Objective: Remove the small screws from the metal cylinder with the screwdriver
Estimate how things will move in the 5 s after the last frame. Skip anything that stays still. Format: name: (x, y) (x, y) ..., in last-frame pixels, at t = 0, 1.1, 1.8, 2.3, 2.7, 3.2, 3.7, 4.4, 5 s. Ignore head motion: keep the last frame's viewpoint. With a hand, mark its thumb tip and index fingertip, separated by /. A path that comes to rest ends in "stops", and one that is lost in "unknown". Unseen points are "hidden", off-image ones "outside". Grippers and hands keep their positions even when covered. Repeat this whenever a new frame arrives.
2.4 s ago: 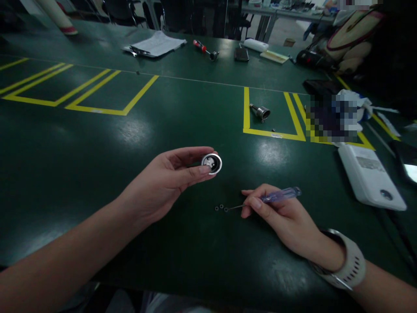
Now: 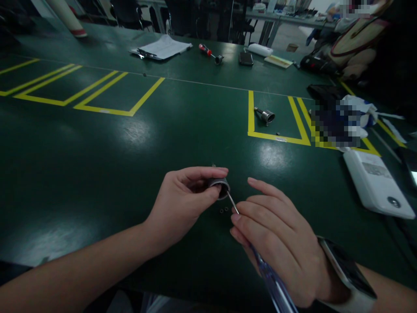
hollow metal cylinder: (219, 187) (207, 155) (224, 180) (226, 184) (222, 184) (218, 171) (216, 168) (223, 179) (225, 187)
clear purple-handled screwdriver: (262, 265) (265, 218) (290, 263) (266, 261) (265, 263) (276, 188) (261, 205) (296, 256) (275, 252)
small ring-shaped metal screw: (227, 210) (227, 210) (229, 189) hidden hidden hidden hidden hidden hidden
small ring-shaped metal screw: (222, 211) (222, 211) (222, 211) (222, 211) (222, 211) (222, 211) (222, 211) (228, 184) hidden
left hand: (226, 188)/(229, 176) (211, 164)/(211, 142) (226, 188)/(230, 166) (230, 190)/(229, 177) (227, 185)/(222, 180) (223, 179)/(219, 158) (218, 171)/(218, 155) (226, 182)/(225, 165) (230, 186)/(233, 174)
right hand: (235, 234)/(229, 232) (243, 215)/(240, 222) (256, 232)/(246, 234) (236, 226)/(233, 229) (235, 229)/(233, 232) (256, 193)/(252, 200) (241, 209)/(239, 219) (259, 227)/(245, 228) (240, 221)/(236, 221)

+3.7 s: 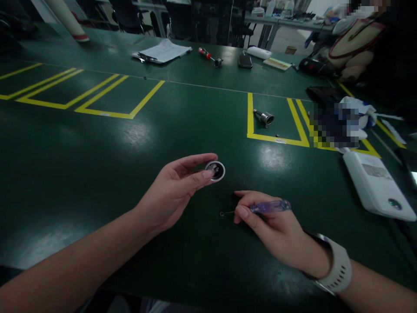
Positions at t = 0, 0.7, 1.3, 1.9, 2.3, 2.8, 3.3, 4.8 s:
hollow metal cylinder: (215, 170) (221, 181) (224, 190) (223, 189) (223, 189) (223, 188) (220, 188) (212, 157)
clear purple-handled screwdriver: (260, 208) (294, 261) (273, 257) (266, 263) (267, 265) (264, 259) (261, 257) (246, 186)
small ring-shaped metal screw: (222, 214) (227, 187) hidden hidden hidden hidden hidden hidden
left hand: (216, 174)/(217, 158) (224, 185)/(224, 168) (229, 189)/(232, 177) (225, 189)/(231, 174) (224, 187)/(232, 173) (224, 186)/(230, 172) (222, 184)/(230, 176) (224, 158)/(217, 161)
right hand: (240, 213)/(238, 222) (257, 231)/(244, 232) (238, 225)/(234, 225) (234, 227)/(232, 226) (235, 230)/(233, 228) (233, 229)/(231, 227) (234, 225)/(228, 226) (234, 182)/(225, 179)

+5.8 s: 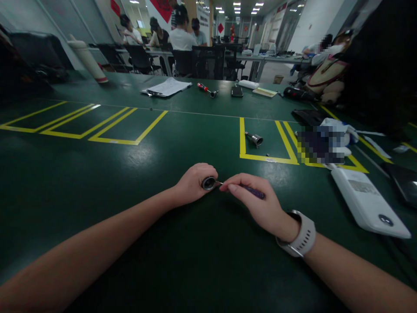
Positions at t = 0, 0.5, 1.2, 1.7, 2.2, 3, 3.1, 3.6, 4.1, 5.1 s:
clear purple-handled screwdriver: (245, 188) (235, 207) (239, 195) (240, 181) (243, 180) (239, 188) (240, 187) (242, 189) (242, 189) (239, 192)
right hand: (229, 187)/(221, 191) (224, 200)/(218, 204) (227, 191)/(219, 195) (235, 176)/(230, 181) (237, 177)/(230, 182) (227, 185)/(218, 187) (228, 185)/(220, 187) (227, 187)/(220, 193) (228, 188)/(219, 191) (224, 189)/(218, 196)

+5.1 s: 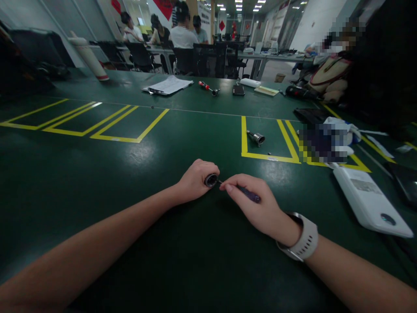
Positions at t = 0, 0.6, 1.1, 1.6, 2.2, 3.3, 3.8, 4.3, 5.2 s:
clear purple-handled screwdriver: (241, 190) (243, 184) (242, 178) (245, 177) (242, 181) (244, 184) (241, 178) (242, 185) (241, 178)
right hand: (227, 187)/(221, 193) (231, 180)/(223, 185) (237, 172)/(231, 176) (236, 174)/(229, 179) (234, 178)/(225, 181) (229, 181)/(222, 187) (237, 172)/(229, 176) (228, 182)/(222, 190) (235, 173)/(229, 177)

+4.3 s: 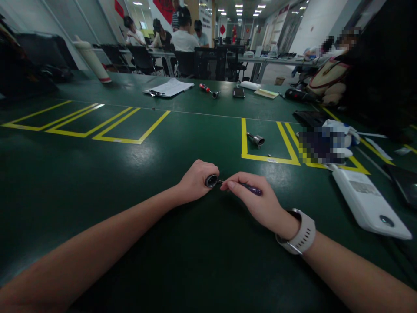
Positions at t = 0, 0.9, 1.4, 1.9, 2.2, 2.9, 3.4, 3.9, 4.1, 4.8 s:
hollow metal cylinder: (212, 180) (211, 180) (211, 179) (211, 179) (210, 178) (202, 165) (163, 189) (198, 224) (206, 230) (200, 231)
clear purple-handled screwdriver: (242, 185) (241, 179) (242, 178) (243, 178) (245, 179) (225, 186) (212, 289) (291, 270) (286, 282) outside
left hand: (216, 181)/(214, 183) (214, 180)/(214, 183) (213, 179)/(213, 182) (212, 178)/(212, 182) (211, 178)/(212, 180) (215, 166)/(202, 163) (195, 191)/(182, 184) (203, 230)/(202, 206) (211, 239)/(206, 216) (207, 243)/(203, 217)
right hand: (229, 183)/(222, 190) (235, 173)/(229, 178) (237, 173)/(231, 178) (239, 173)/(234, 178) (240, 174)/(236, 180) (219, 190)/(212, 180) outside/(202, 308) (275, 263)/(265, 272) (264, 278)/(255, 288) (253, 307)/(236, 306)

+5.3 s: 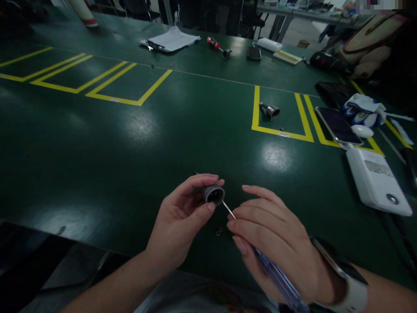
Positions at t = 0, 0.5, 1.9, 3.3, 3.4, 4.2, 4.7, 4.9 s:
hollow metal cylinder: (213, 194) (211, 197) (209, 186) (218, 198) (218, 199) (206, 182) (215, 183) (217, 186)
clear purple-handled screwdriver: (263, 259) (263, 269) (266, 231) (276, 281) (273, 281) (260, 216) (263, 264) (277, 269)
left hand: (218, 203)/(216, 183) (218, 199)/(216, 188) (205, 187)/(206, 172) (223, 201)/(222, 187) (223, 201)/(223, 188) (211, 191)/(204, 172) (217, 193)/(209, 172) (218, 194)/(212, 174)
right hand: (240, 237)/(227, 236) (238, 238)/(226, 247) (241, 228)/(244, 246) (247, 247)/(237, 252) (245, 247)/(236, 253) (241, 215)/(243, 235) (241, 249)/(238, 261) (252, 247)/(242, 258)

